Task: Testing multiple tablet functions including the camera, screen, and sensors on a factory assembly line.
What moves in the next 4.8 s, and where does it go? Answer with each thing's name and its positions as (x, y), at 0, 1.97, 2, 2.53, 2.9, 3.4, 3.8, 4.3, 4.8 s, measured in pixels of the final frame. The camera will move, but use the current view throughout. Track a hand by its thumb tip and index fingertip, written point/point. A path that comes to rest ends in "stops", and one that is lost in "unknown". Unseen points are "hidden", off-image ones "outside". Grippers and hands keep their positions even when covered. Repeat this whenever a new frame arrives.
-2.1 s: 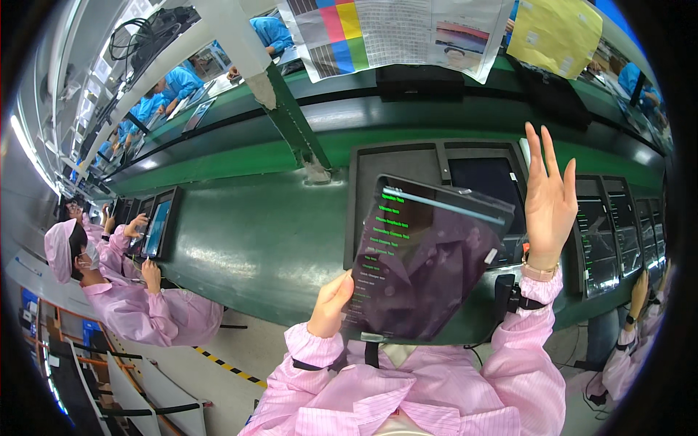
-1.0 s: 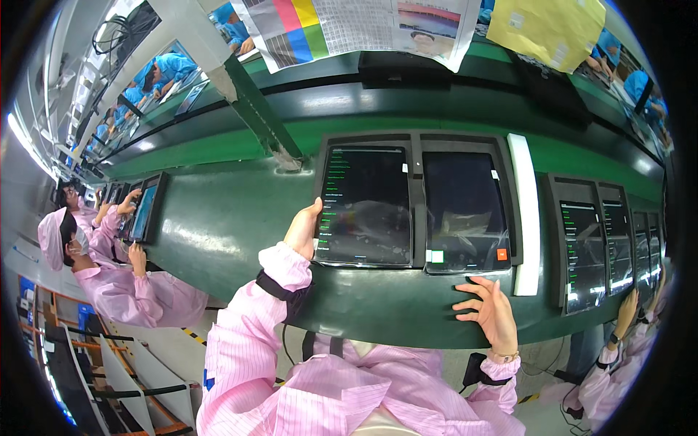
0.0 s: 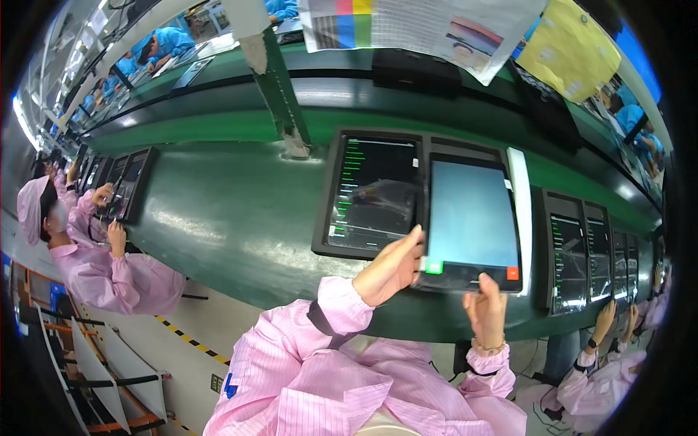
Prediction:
black tablet: (471, 223) (391, 91) (392, 87) (381, 77) (382, 76) (382, 120) (391, 147) (384, 141) (361, 139)
left hand: (417, 230)/(441, 235) (331, 179)/(339, 149) (333, 180)/(341, 152) (331, 167)/(338, 145) (331, 165)/(338, 147) (317, 142)/(308, 111) (327, 130)/(319, 111) (338, 251)/(306, 186) (323, 253)/(293, 190)
right hand: (487, 274)/(474, 289) (490, 86)/(455, 78) (489, 81)/(455, 73) (476, 63)/(440, 57) (475, 63)/(441, 58) (481, 108)/(448, 97) (489, 141)/(459, 128) (504, 139)/(467, 122) (495, 134)/(451, 115)

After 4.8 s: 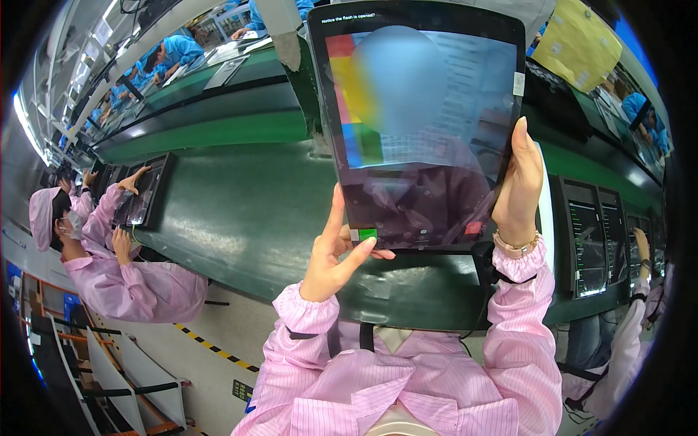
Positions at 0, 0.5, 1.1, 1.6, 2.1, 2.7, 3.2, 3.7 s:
black tablet: (418, 129) (416, 130) (416, 131) (411, 166) (472, 222) (491, 239) (495, 190) (459, 115)
black two-slot foam tray: (463, 216) (463, 216) (463, 216) (463, 216) (463, 216) (463, 216) (463, 216) (436, 179)
left hand: (370, 245)/(338, 183) (368, 243)/(339, 183) (366, 243)/(335, 184) (341, 212)/(360, 188) (414, 233)/(426, 222) (462, 223)/(472, 223) (470, 178)/(479, 177) (323, 410)/(339, 402)
right hand: (527, 123)/(487, 107) (524, 123)/(484, 109) (523, 123)/(486, 109) (514, 156)/(475, 145) (582, 167)/(556, 143) (615, 244)/(604, 213) (503, 280)/(481, 282) (476, 230)/(452, 241)

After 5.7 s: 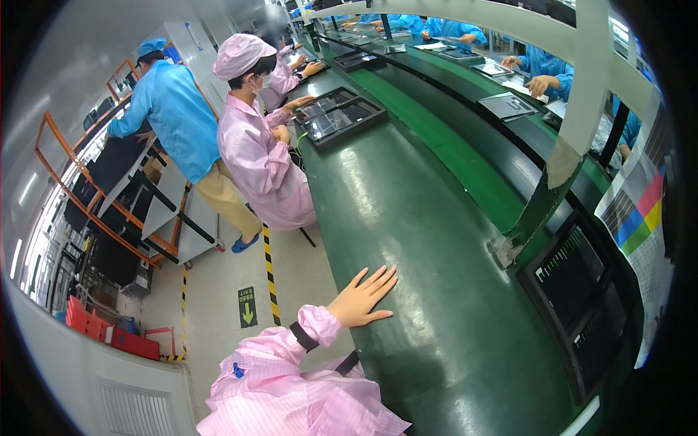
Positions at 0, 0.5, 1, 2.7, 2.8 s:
white foam strip: (583, 417) (583, 417) (583, 417) (493, 324) (493, 322)
left hand: (391, 312)/(395, 275) (396, 312)/(397, 277) (412, 325)/(415, 290) (450, 349)/(478, 316) (448, 347)/(476, 316)

